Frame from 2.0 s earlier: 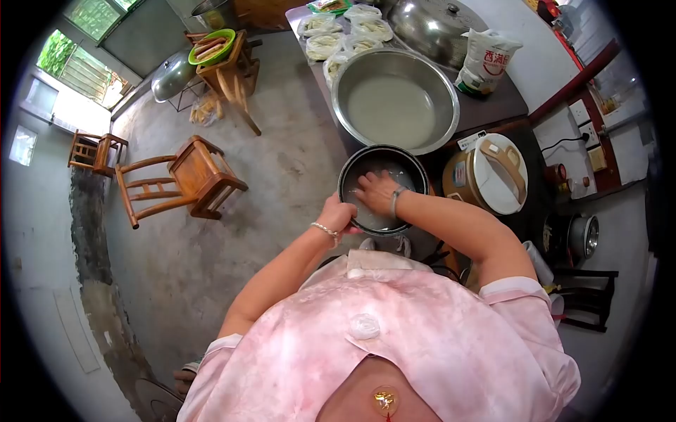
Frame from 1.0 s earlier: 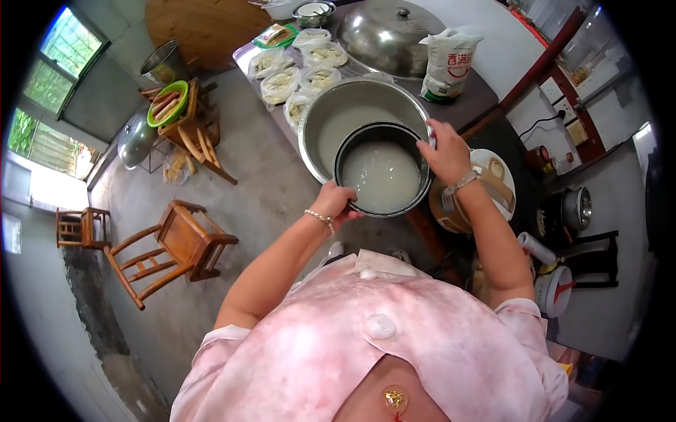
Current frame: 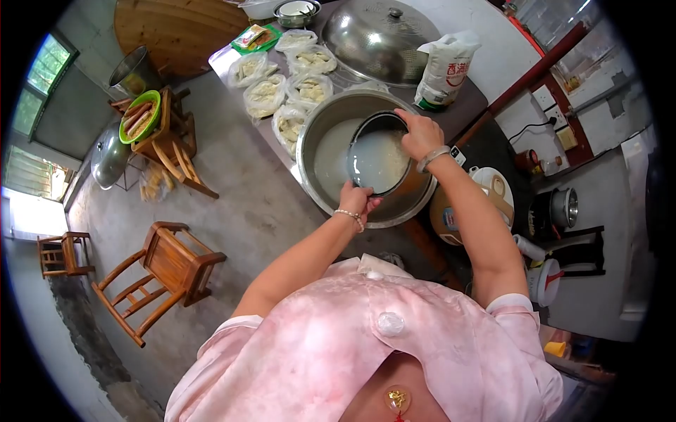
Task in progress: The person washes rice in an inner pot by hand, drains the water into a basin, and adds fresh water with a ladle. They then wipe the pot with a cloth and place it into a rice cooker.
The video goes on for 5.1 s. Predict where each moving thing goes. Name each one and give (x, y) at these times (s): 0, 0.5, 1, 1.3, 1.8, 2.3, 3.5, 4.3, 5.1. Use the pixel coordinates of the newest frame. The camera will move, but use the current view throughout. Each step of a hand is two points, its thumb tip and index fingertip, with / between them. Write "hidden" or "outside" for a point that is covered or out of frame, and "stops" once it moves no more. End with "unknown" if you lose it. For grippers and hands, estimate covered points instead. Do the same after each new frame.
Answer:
black-lined rice cooker inner pot: (383, 155) (387, 155) (390, 157) (392, 158) (394, 159) (394, 159) (386, 169) (452, 289) (486, 302)
left hand: (371, 188)/(366, 179) (372, 191)/(371, 181) (376, 194)/(375, 185) (378, 195)/(376, 188) (379, 197)/(376, 190) (377, 197)/(375, 193) (368, 197)/(370, 202) (433, 306)/(435, 296) (478, 318)/(478, 313)
right hand: (412, 132)/(399, 113) (413, 129)/(400, 113) (409, 129)/(397, 114) (409, 128)/(397, 115) (407, 128)/(398, 119) (404, 129)/(397, 121) (427, 168)/(430, 144) (467, 289)/(467, 280) (506, 358)/(507, 352)

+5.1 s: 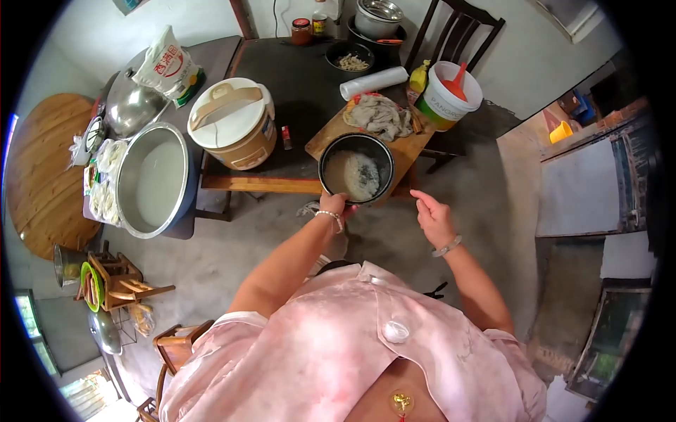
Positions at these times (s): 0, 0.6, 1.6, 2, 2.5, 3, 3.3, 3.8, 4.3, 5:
black-lined rice cooker inner pot: (356, 169) (363, 152) (383, 154) stops
red plastic water ladle: (455, 85) (455, 85) (455, 85) (453, 90) (454, 95) (452, 87) (447, 93) (460, 86) (459, 68) (413, 105)
left hand: (346, 194)/(344, 189) (361, 173)/(365, 177) (392, 164)/(386, 171) (396, 175)/(384, 176) (395, 175)/(391, 176) (395, 175)/(392, 177) (400, 171)/(397, 177) (401, 173)/(393, 175) (398, 171)/(386, 174) (399, 211)/(389, 215)
right hand: (419, 202)/(413, 194) (416, 152)/(404, 146) (469, 90)/(465, 87) (465, 82)/(458, 73) (472, 100)/(472, 98) (468, 95)/(465, 93) (458, 105)/(458, 106) (473, 95)/(476, 97) (492, 85)/(488, 85) (461, 111)/(450, 110)

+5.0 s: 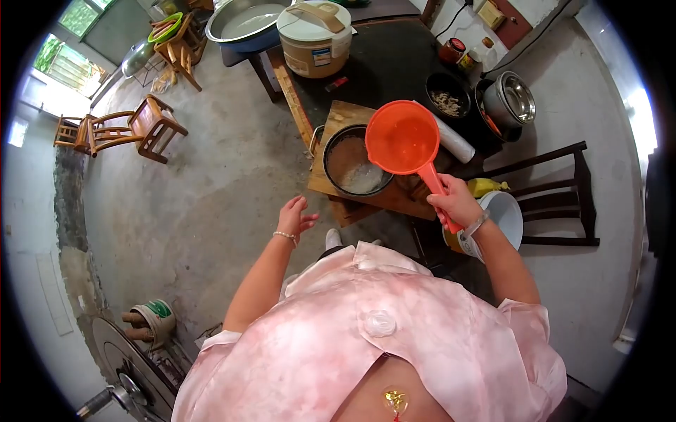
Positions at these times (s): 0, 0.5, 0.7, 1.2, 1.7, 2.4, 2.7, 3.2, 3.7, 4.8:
red plastic water ladle: (406, 145) (399, 138) (397, 139) (392, 139) (389, 142) (499, 189) (511, 224) (494, 228) hidden (476, 200)
left hand: (303, 198)/(301, 196) (303, 195)/(301, 194) (304, 195)/(302, 194) (304, 194)/(302, 193) (313, 184)/(310, 182) (337, 177)/(338, 172) (338, 177)/(338, 171) (340, 177)/(339, 171) (339, 179)/(335, 169) (340, 180)/(332, 165)
right hand: (432, 198)/(428, 187) (426, 192)/(423, 176) (424, 191)/(422, 174) (421, 192)/(420, 168) (419, 194)/(419, 190) (491, 232)/(490, 231) (505, 240)/(503, 242) (491, 242)/(492, 243) (374, 151)/(372, 149) (352, 169)/(359, 161)

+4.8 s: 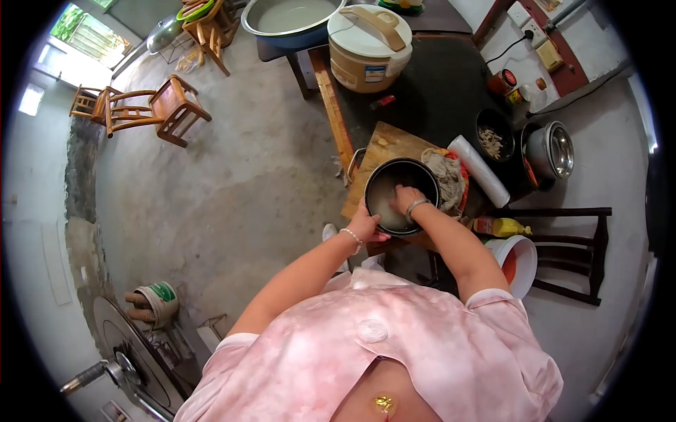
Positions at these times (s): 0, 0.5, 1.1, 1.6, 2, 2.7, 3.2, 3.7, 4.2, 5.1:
right hand: (390, 203)/(398, 194) (375, 203)/(375, 201) (392, 194)/(397, 183) (376, 218)/(376, 211) (388, 188)/(390, 186) (376, 217)/(377, 209) (389, 176)/(393, 192) (386, 203)/(387, 187) (389, 218)/(386, 213) (392, 216)/(398, 209)

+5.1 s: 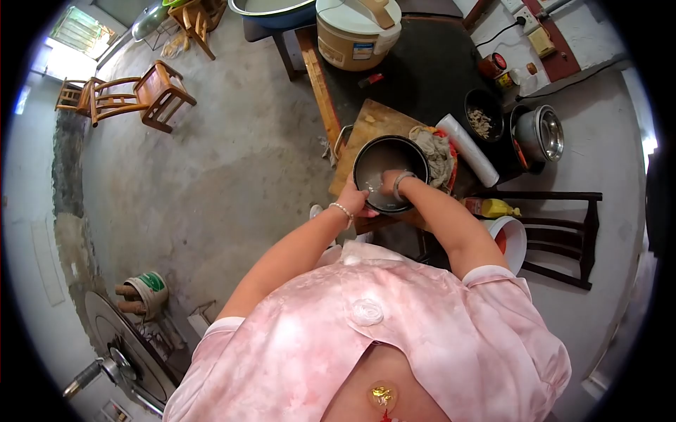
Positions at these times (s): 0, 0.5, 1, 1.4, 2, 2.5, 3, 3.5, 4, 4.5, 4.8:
black-lined rice cooker inner pot: (391, 174) (391, 174) (391, 174) (391, 174) (391, 174) (391, 174) (392, 174) (391, 174) (392, 174) (381, 184) (373, 186)
left hand: (367, 192)/(362, 173) (368, 192)/(364, 176) (366, 192)/(360, 173) (368, 190)/(363, 174) (368, 191)/(364, 176) (368, 192)/(367, 176) (368, 195)/(366, 176) (368, 194)/(365, 178) (369, 194)/(365, 178) (352, 196)/(355, 179) (342, 201)/(346, 185)
right hand: (380, 193)/(386, 186) (367, 165)/(372, 171) (390, 169)/(387, 157) (365, 191)/(364, 179) (372, 167)/(379, 167) (379, 184)/(387, 178) (367, 176)/(365, 181) (392, 164)/(396, 154) (379, 198)/(373, 189) (366, 194)/(352, 180) (366, 201)/(353, 192)

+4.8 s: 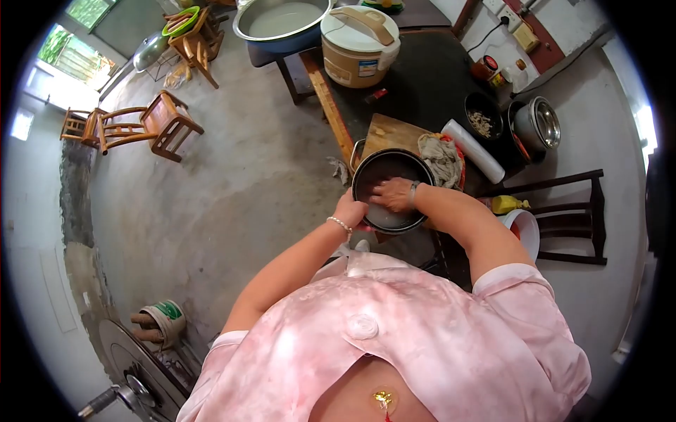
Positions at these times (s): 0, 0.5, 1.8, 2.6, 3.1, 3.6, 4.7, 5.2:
black-lined rice cooker inner pot: (393, 191) (359, 191) (254, 134) (256, 45) (260, 2) outside stops
left hand: (366, 208)/(368, 193) (338, 216)/(339, 206) (238, 159)/(242, 153) (238, 67)/(240, 68) (244, 15)/(247, 21) (259, 6)/(267, 10) stops
right hand: (386, 207)/(373, 201) (370, 186)/(357, 182) (286, 112)/(293, 91) (286, 40)/(285, 29) outside outside outside outside

